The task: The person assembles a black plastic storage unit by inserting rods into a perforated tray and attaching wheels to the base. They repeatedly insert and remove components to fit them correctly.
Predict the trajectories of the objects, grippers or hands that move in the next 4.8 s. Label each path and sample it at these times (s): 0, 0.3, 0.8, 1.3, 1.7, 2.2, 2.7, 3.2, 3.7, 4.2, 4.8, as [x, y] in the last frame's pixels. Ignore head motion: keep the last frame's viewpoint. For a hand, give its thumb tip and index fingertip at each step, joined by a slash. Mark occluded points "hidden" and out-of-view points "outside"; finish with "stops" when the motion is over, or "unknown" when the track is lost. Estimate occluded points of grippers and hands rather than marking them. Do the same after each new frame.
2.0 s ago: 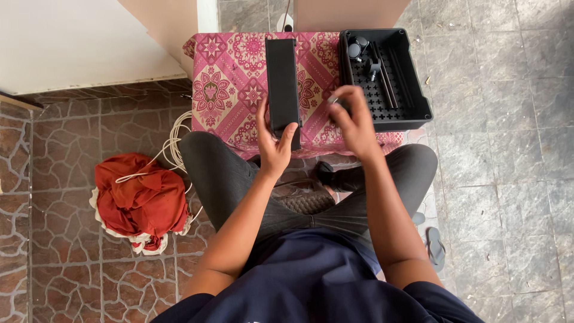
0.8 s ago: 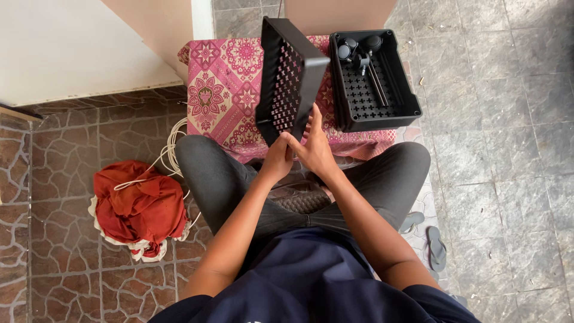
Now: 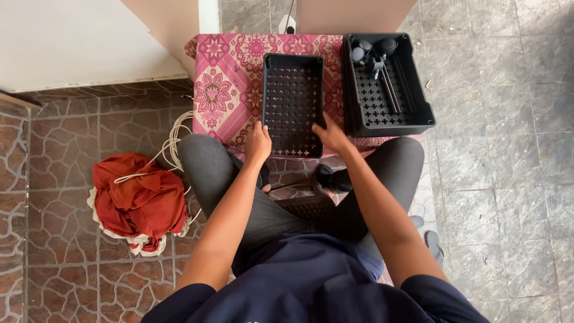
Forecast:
black perforated plastic tray: [293, 105] [292, 101] [293, 101] [293, 101] [293, 99] [293, 91] [286, 82] [284, 76] [286, 74] [286, 86] [289, 96]
left hand: [265, 128]/[261, 127] [268, 121]/[264, 126] [228, 124]/[196, 130] [229, 132]/[190, 134] [279, 125]/[266, 113] [272, 123]/[265, 112] [268, 115]/[258, 103] [300, 120]/[271, 102] [270, 116]/[267, 105] [275, 128]/[270, 123] [281, 135]/[260, 124]
right hand: [314, 127]/[326, 112] [315, 134]/[327, 116] [316, 128]/[328, 124] [320, 126]/[328, 122] [322, 119]/[325, 119] [320, 123]/[324, 117] [289, 142]/[297, 115] [292, 146]/[289, 137] [291, 116]/[298, 94] [321, 114]/[317, 101] [311, 130]/[323, 117]

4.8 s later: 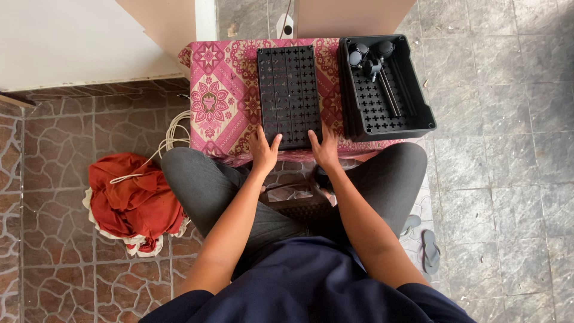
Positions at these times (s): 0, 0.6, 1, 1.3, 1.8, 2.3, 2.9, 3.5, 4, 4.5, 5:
black perforated plastic tray: [289, 97] [281, 85] [281, 85] [281, 85] [281, 85] [281, 85] [291, 99] [289, 99] [279, 95] [283, 92] [285, 87]
black caster wheel: [373, 69] [373, 69] [373, 69] [373, 69] [374, 47] [353, 85] [316, 134] [322, 130] [316, 127] [319, 129] [311, 133]
left hand: [280, 137]/[259, 125] [293, 126]/[277, 107] [360, 63]/[359, 50] [367, 61]/[364, 37] [375, 52]/[376, 31] [346, 97]/[352, 72] [284, 143]/[263, 137] [277, 137]/[255, 130] [259, 109]/[247, 96] [285, 89]/[280, 91] [294, 95]/[270, 64]
right hand: [310, 132]/[323, 119] [310, 127]/[324, 109] [385, 62]/[392, 50] [375, 59]/[385, 45] [382, 48]/[387, 40] [342, 87]/[358, 69] [310, 138]/[319, 123] [317, 130]/[329, 123] [311, 130]/[326, 123] [313, 134]/[323, 121] [309, 132]/[301, 118]

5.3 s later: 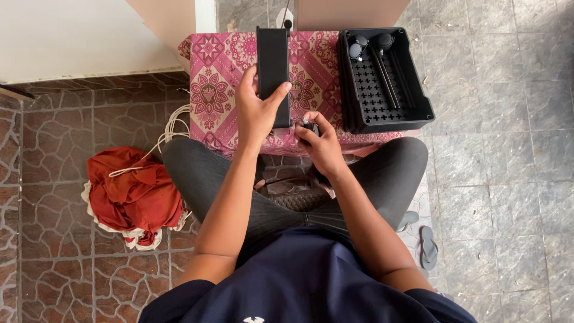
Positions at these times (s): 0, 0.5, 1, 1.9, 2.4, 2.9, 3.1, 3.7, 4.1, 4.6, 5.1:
black perforated plastic tray: [274, 77] [287, 80] [283, 78] [289, 76] [289, 78] [289, 78] [292, 78] [293, 79] [293, 78] [289, 82] [289, 82]
black caster wheel: [309, 133] [329, 124] [319, 125] [323, 122] [324, 123] [323, 123] [324, 123] [325, 124] [323, 127] [319, 132] [319, 132]
left hand: [288, 83]/[272, 68] [298, 82]/[284, 79] [293, 75]/[280, 71] [302, 79]/[288, 73] [303, 80]/[287, 76] [303, 80]/[288, 75] [305, 80]/[289, 75] [308, 81]/[292, 77] [306, 82]/[291, 75] [303, 83]/[286, 77] [304, 85]/[287, 78]
right hand: [299, 128]/[303, 120] [324, 112]/[320, 107] [312, 127]/[312, 115] [310, 130]/[312, 118] [308, 130]/[317, 119] [307, 129]/[316, 118] [310, 129]/[317, 120] [312, 130]/[319, 119] [324, 116]/[318, 120] stops

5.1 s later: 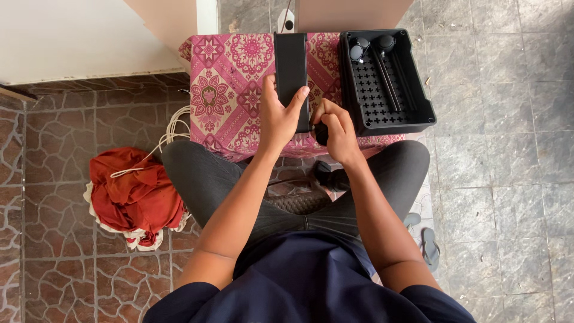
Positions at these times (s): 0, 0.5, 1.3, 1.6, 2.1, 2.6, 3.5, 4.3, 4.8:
black caster wheel: [322, 134] [322, 134] [321, 133] [320, 133] [323, 118] [323, 111] [319, 127] [315, 126] [319, 113]
left hand: [306, 86]/[289, 80] [308, 87]/[290, 79] [308, 86]/[290, 76] [309, 85]/[292, 76] [303, 78]/[287, 71] stops
right hand: [326, 116]/[318, 123] [328, 118]/[320, 124] [326, 118]/[320, 123] [325, 114]/[319, 121] [399, 125]/[368, 126] [330, 126]/[334, 102] [306, 129]/[318, 115] [309, 130]/[307, 111] [336, 128]/[343, 101]

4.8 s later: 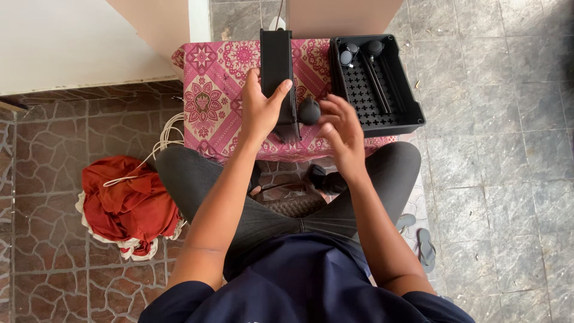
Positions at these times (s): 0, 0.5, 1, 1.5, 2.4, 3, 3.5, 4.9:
black perforated plastic tray: [278, 83] [278, 84] [281, 84] [277, 85] [274, 106] [282, 114] [277, 120] [283, 94]
black caster wheel: [309, 112] [310, 122] [312, 113] [308, 117] [307, 146] [312, 156] [312, 160] [312, 133]
left hand: [290, 80]/[274, 75] [290, 80]/[275, 75] [293, 81]/[277, 75] [287, 82]/[273, 75] [277, 76]/[271, 75] [283, 82]/[281, 84] [270, 93]/[268, 89] [252, 135]/[259, 140]
right hand: [325, 126]/[331, 100] [355, 112]/[329, 113] [312, 125]/[320, 101] [361, 107]/[340, 110] [303, 155]/[303, 142] [310, 163]/[310, 131] [300, 160]/[297, 149] [306, 140]/[308, 117]

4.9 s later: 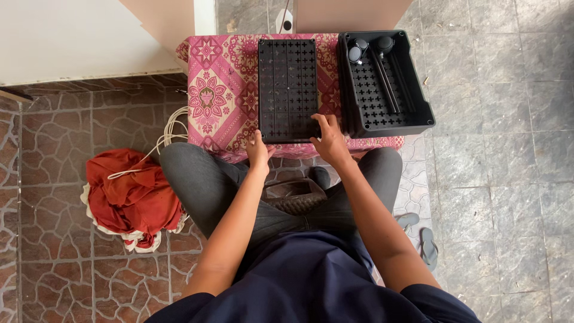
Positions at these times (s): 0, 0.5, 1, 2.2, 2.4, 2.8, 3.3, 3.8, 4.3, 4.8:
black perforated plastic tray: [288, 91] [287, 90] [286, 93] [281, 99] [281, 99] [281, 99] [281, 99] [283, 95] [283, 91] [302, 87]
black caster wheel: [317, 131] [318, 131] [316, 132] [321, 138] [321, 138] [321, 138] [319, 134] [318, 130] [322, 133] [303, 152]
black caster wheel: [355, 54] [355, 54] [355, 54] [361, 53] [362, 56] [381, 47] [326, 132] [286, 148] [290, 143] [307, 138]
left hand: [256, 132]/[263, 137] [257, 133]/[265, 142] [258, 132]/[254, 138] [353, 67]/[351, 46] [355, 69]/[353, 49] [373, 63]/[372, 37] [292, 130]/[292, 120] [264, 143]/[262, 145] [263, 139]/[254, 135] [283, 132]/[278, 121]
right hand: [312, 139]/[313, 116] [311, 140]/[318, 116] [311, 141]/[317, 114] [354, 75]/[363, 55] [352, 80]/[363, 60] [374, 57]/[380, 45] [314, 131]/[318, 121] [283, 147]/[284, 133] [287, 142]/[291, 129] [302, 132]/[303, 125]

